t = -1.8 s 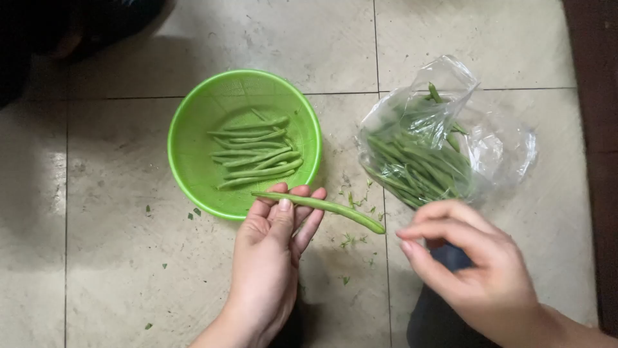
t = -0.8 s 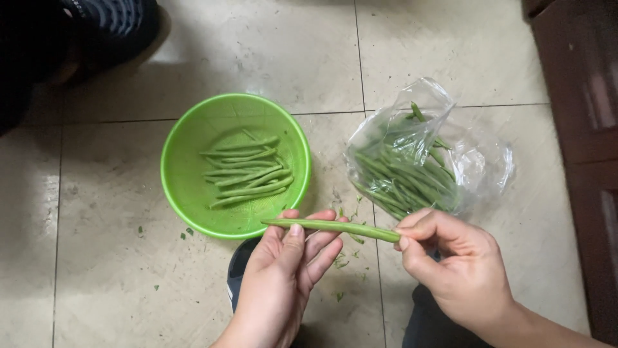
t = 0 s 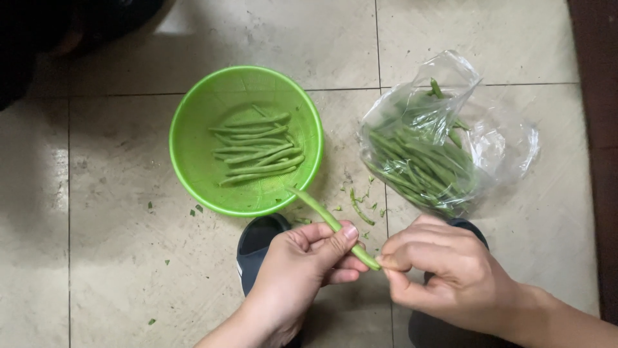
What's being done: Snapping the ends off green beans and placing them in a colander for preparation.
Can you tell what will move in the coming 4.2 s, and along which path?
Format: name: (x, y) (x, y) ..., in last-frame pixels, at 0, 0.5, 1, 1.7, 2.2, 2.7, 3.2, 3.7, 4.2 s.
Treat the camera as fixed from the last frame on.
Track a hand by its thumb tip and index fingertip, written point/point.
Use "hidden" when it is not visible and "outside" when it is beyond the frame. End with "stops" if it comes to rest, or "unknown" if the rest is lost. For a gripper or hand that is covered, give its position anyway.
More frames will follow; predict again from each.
green bean: (335, 225) (345, 223) (334, 217) (321, 221) (260, 147) stops
green bean: hidden hidden hidden hidden hidden hidden (522, 112) (356, 229) (303, 231)
left hand: (349, 236)/(357, 237) (350, 243)/(366, 223) (345, 233)/(357, 225) (341, 227)/(345, 241) (281, 195)/(263, 190) (315, 223)/(316, 209) (328, 242)/(335, 230) (347, 221)/(352, 203) (344, 240)/(349, 220)
right hand: (393, 276)/(400, 275) (392, 270)/(388, 270) (443, 239)/(442, 239) (387, 270)/(382, 258) (445, 192)/(433, 183) (468, 162)/(465, 158) (525, 147)/(536, 142) (392, 268)/(388, 260) (375, 234)/(357, 219)

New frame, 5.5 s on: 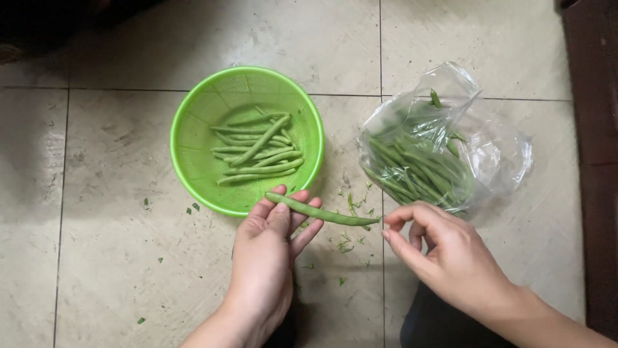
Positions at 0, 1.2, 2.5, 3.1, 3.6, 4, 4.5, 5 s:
green bean: (322, 214) (385, 254) (265, 156) stops
green bean: hidden hidden hidden hidden (383, 272) (325, 244) (299, 259) (319, 228)
left hand: (280, 206)/(288, 189) (372, 291)/(413, 258) (301, 205)/(299, 182) (318, 212)/(326, 196) (373, 234)/(380, 212) (353, 234)/(361, 216) (356, 247)/(365, 229) (361, 242)/(362, 224)
right hand: (393, 240)/(388, 227) (402, 222)/(385, 225) (442, 201)/(436, 193) (467, 155)/(470, 148) (386, 269)/(369, 245) (394, 227)/(382, 210) (383, 246)/(387, 238) (395, 241)/(389, 247)

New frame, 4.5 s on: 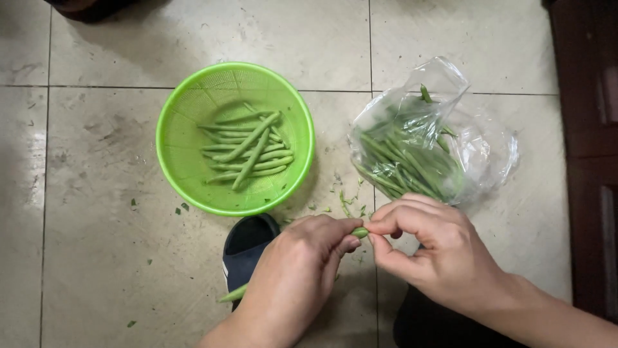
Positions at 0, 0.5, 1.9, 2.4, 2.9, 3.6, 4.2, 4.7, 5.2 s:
green bean: (292, 261) (312, 229) (318, 199) (319, 199) (397, 285) (278, 177) (238, 127) stops
left hand: (350, 247)/(358, 230) (355, 243)/(355, 224) (264, 191)/(281, 190) (320, 210)/(323, 186) (377, 286)/(406, 261) (293, 189)/(294, 174) (304, 215)/(312, 203) (306, 220)/(319, 208) (335, 217)/(352, 214)
right hand: (377, 246)/(380, 238) (388, 241)/(382, 247) (413, 229)/(400, 210) (400, 223)/(393, 236) (391, 231)/(384, 235) (388, 265)/(387, 277) (474, 149)/(472, 144) (453, 166)/(453, 161) (518, 176)/(519, 150)

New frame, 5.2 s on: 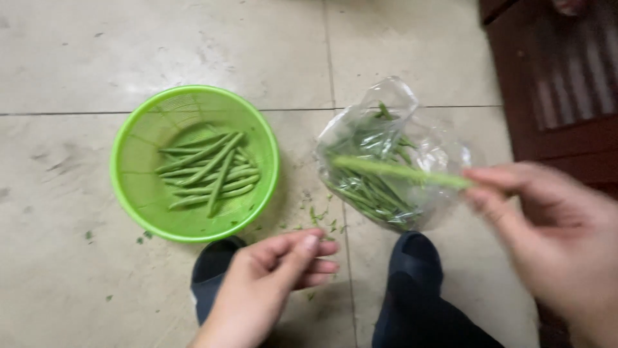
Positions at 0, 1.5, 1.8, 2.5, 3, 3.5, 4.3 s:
green bean: (401, 172) (367, 295) (328, 290) (262, 219) (290, 225) (288, 226) (325, 236)
left hand: (306, 244)/(324, 239) (354, 306)/(361, 286) (339, 279)/(326, 260) (279, 224)/(283, 226) (283, 224)/(304, 224) (287, 228)/(303, 225) (317, 260)/(328, 239)
right hand: (475, 196)/(473, 171) (366, 240)/(365, 253) (362, 261)/(355, 265) (382, 322)/(359, 316) (372, 266)/(361, 251) (367, 267)/(363, 255) (392, 235)/(374, 193)

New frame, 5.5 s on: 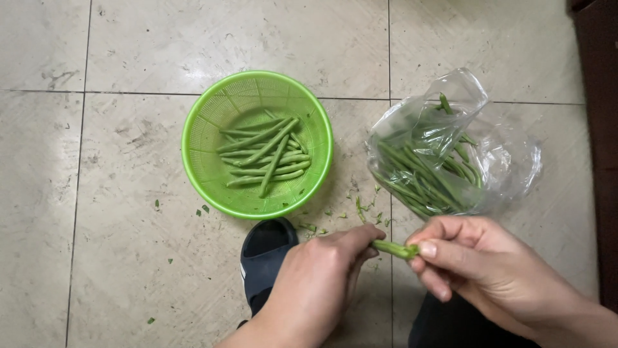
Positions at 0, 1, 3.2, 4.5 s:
green bean: (362, 245) (335, 219) (279, 160) (279, 160)
long green bean: hidden hidden (473, 193) (413, 276)
left hand: (369, 258)/(376, 241) (331, 222)/(332, 197) (424, 259)/(411, 196) (365, 238)/(372, 233)
right hand: (426, 249)/(412, 258) (536, 297)/(527, 300) (541, 217)/(545, 211) (407, 247)/(406, 233)

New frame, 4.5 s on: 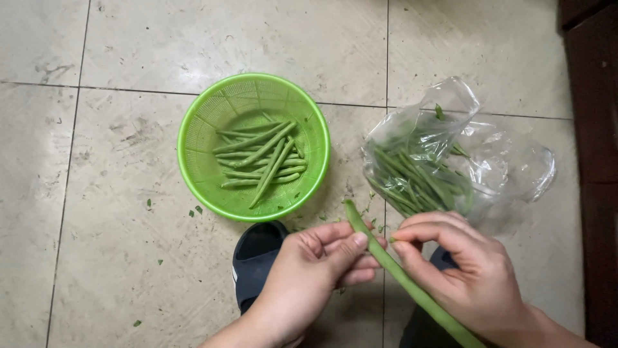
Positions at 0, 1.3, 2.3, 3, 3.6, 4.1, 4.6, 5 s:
long green bean: (406, 282) (321, 230) (357, 242) (271, 156) (267, 147) stops
green bean: hidden hidden hidden hidden hidden (498, 148) (406, 250) (378, 240)
left hand: (359, 243)/(367, 238) (334, 229)/(340, 213) (349, 236)/(361, 232) (299, 205)/(279, 172) (329, 211)/(336, 269) (374, 265)/(380, 249) (409, 270)/(405, 248) (373, 254)/(380, 250)
right hand: (400, 253)/(400, 239) (409, 239)/(399, 231) (406, 274)/(392, 269) (423, 259)/(402, 249) (462, 176)/(463, 171) (503, 161)/(509, 155) (433, 258)/(415, 238) (434, 237)/(420, 216)

